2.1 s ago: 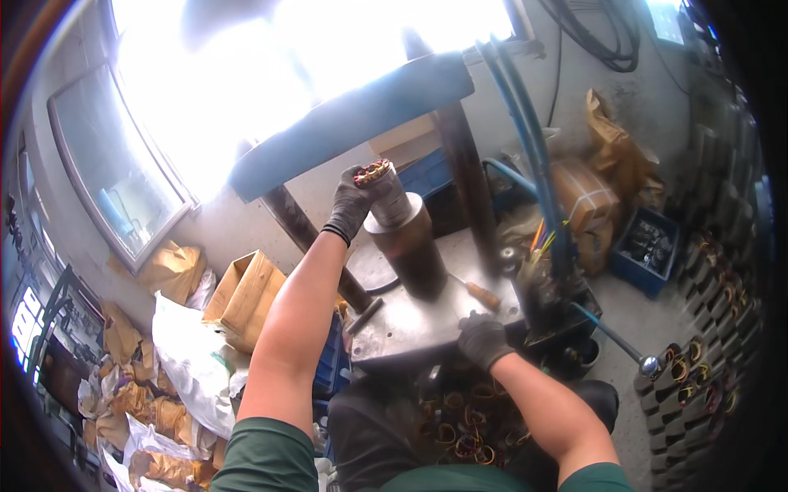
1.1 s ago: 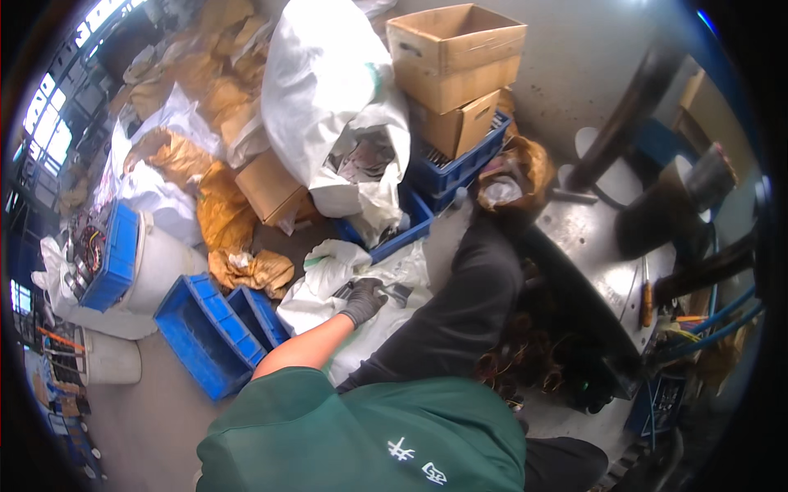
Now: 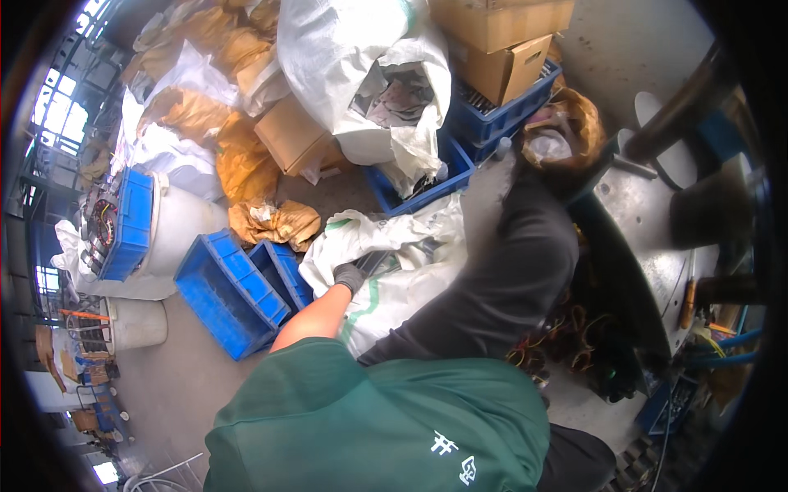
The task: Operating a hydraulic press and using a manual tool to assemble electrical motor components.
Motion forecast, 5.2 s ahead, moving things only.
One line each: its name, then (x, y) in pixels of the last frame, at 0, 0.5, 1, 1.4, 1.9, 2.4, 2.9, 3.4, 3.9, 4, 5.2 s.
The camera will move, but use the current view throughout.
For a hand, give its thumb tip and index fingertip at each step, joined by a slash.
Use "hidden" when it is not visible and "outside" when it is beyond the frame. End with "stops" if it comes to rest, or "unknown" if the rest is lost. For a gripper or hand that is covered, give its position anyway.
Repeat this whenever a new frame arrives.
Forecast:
crumpled white wrapping paper: hidden (415, 250) (489, 173) (505, 192) (494, 171) (504, 170) (502, 169) (503, 167) (501, 164) (500, 165) (490, 169)
open steel motor sleeve: hidden hidden hidden hidden hidden (389, 294) (392, 284) (388, 287) (446, 215) (452, 213) (447, 210)
left hand: (369, 274)/(352, 267) (402, 250)/(395, 237) (472, 194)/(480, 187) (472, 204)/(479, 196) (393, 303)/(406, 290) (381, 305)/(380, 299) (384, 304)/(380, 267) (386, 305)/(391, 266) (432, 227)/(440, 191) (439, 221)/(449, 189) (454, 192)/(454, 177)
right hand: (661, 423)/(671, 412) (635, 391)/(637, 385) (630, 388)/(631, 383) (543, 244)/(552, 171) (501, 168)/(495, 145) (506, 168)/(505, 145) (501, 168)/(499, 145) (503, 168)/(500, 146) (506, 165)/(504, 146) (504, 165)/(502, 146) (488, 178)/(489, 146)

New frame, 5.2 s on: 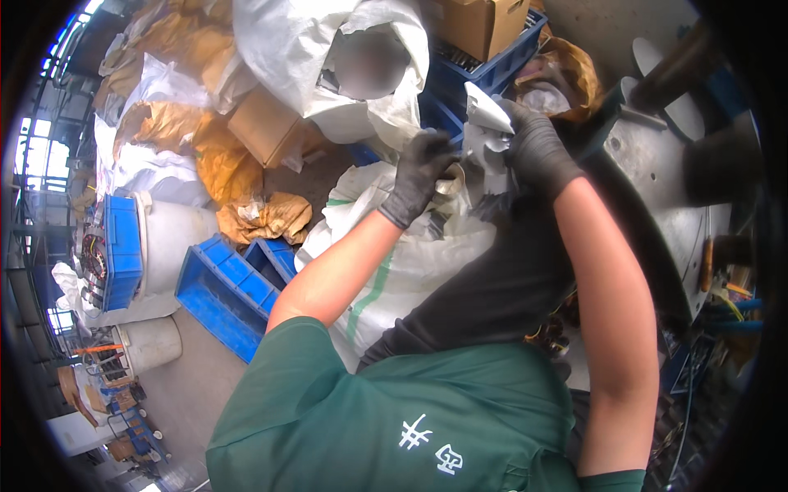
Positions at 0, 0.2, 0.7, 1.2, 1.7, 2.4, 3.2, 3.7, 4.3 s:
crumpled white wrapping paper: (488, 133) (482, 126) (482, 128) (496, 131) (491, 132) (464, 148) (483, 154) (468, 152) (466, 151)
left hand: (450, 162)/(448, 145) (407, 252)/(410, 244) (425, 302)/(427, 290) (415, 298)/(419, 281) (407, 220)/(406, 210) (405, 244)/(403, 238) (389, 259)/(382, 249) (391, 224)/(389, 223) (421, 273)/(413, 251)
right hand: (486, 143)/(483, 108) (482, 135)/(481, 107) (477, 124)/(482, 111) (493, 120)/(496, 111) (491, 127)/(493, 107) (468, 161)/(461, 131) (486, 154)/(473, 133) (481, 160)/(473, 134) (475, 159)/(467, 131)

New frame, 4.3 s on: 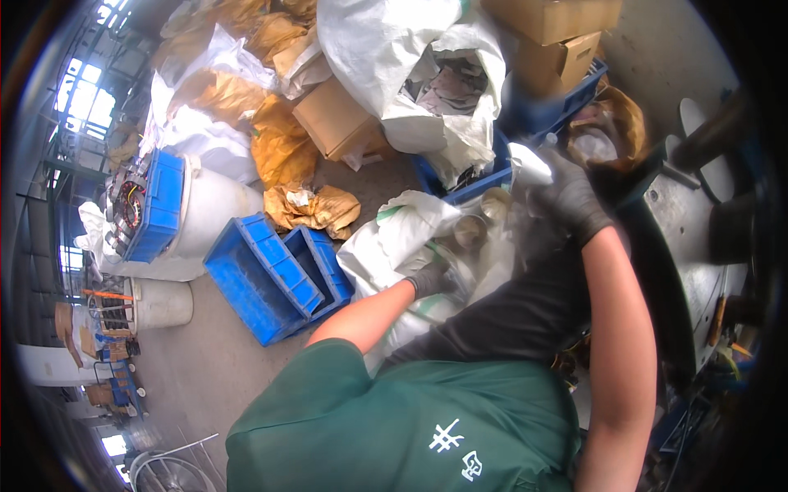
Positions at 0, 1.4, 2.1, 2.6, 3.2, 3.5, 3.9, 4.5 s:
white woven sack with green stripe: (425, 264) (421, 266) (422, 277) (429, 271) (426, 272) (426, 272) (414, 255) (407, 287)
left hand: (456, 290)/(451, 268) (400, 314)/(397, 292) (408, 269)/(407, 256) (455, 244)/(468, 229) (466, 210)/(472, 200) (431, 254)/(424, 238) (425, 290)/(415, 267) (451, 219)/(448, 210)
right hand: (536, 191)/(532, 164) (539, 180)/(535, 150) (539, 184)/(535, 152) (539, 185)/(533, 154) (532, 191)/(522, 148) (538, 197)/(532, 156) (528, 195)/(520, 159) (538, 186)/(525, 158)

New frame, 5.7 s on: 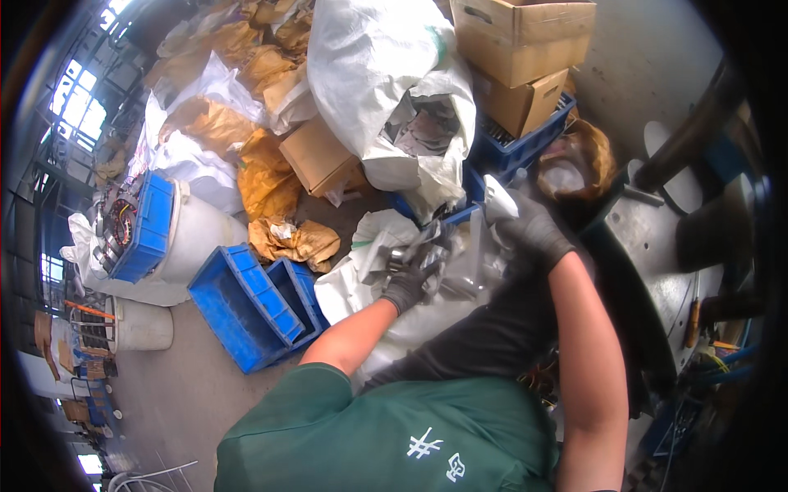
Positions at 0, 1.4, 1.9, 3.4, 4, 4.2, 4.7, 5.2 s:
polished steel motor sleeve: hidden hidden (428, 323) (428, 323) (428, 323) (428, 323) (428, 323) (460, 291)
crumpled white wrapping paper: (495, 221) (491, 226) (528, 185) (434, 123) hidden hidden hidden hidden
left hand: (431, 295)/(438, 263) (472, 201)/(478, 187) (457, 243)/(454, 213) (424, 117)/(423, 106) (445, 150)/(445, 133) (455, 147)/(457, 130) (444, 183)/(443, 172) (458, 323)/(454, 307)
right hand: (497, 228)/(492, 197) (509, 214)/(494, 198) (530, 181)/(532, 167) (468, 183)/(480, 165) (463, 194)/(466, 179) (460, 201)/(461, 188) (548, 197)/(548, 183) unknown

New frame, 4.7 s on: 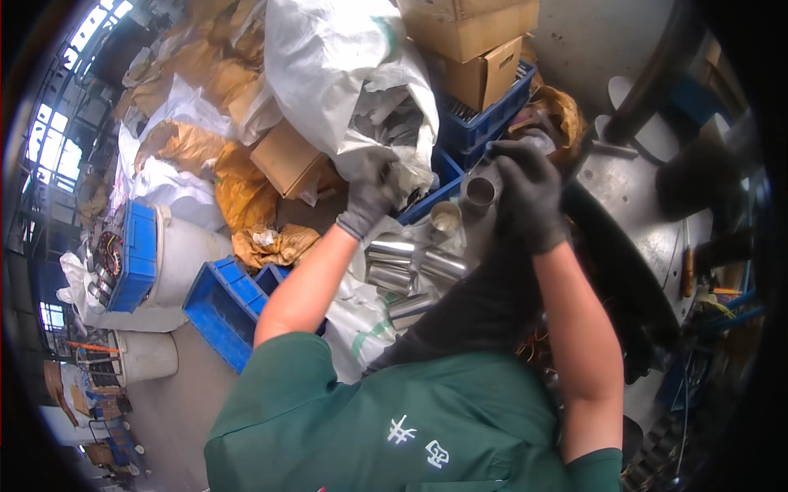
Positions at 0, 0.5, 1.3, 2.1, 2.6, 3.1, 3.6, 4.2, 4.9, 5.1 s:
blue press lever with chrome knob: hidden (691, 385) (720, 379) (722, 376) (725, 382) (720, 395) (707, 403) (663, 417) (665, 419) (668, 409)
motor stator with copper windings: (742, 148) (742, 148) (742, 148) (742, 148) (742, 148) (742, 148) (742, 148) (741, 165) (748, 163) (743, 155)
polished steel motor sleeve: (411, 310) (432, 274) (488, 169) hidden hidden hidden hidden hidden hidden hidden
left hand: (398, 170)/(396, 160) (443, 305)/(437, 291) (425, 144)/(419, 133) unknown
right hand: (500, 164)/(498, 151) (677, 439)/(693, 425) unknown

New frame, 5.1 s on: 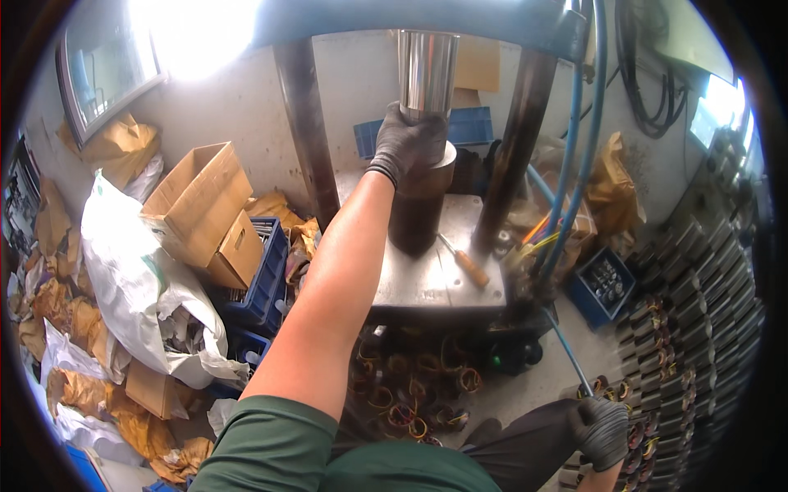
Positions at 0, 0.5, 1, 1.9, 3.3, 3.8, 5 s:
blue press lever with chrome knob: (571, 357) (578, 358) (605, 299) (572, 360) (577, 357) (572, 352) (579, 357)
polished steel motor sleeve: (427, 75) (439, 80) (436, 82) (429, 88) (434, 104) (425, 107) (434, 121)
right hand: (576, 414)/(585, 417) (580, 413)/(589, 416) (646, 261)/(644, 249) (575, 416)/(584, 419) (582, 411)/(587, 407) (586, 409)/(586, 397) (591, 411)/(584, 401)

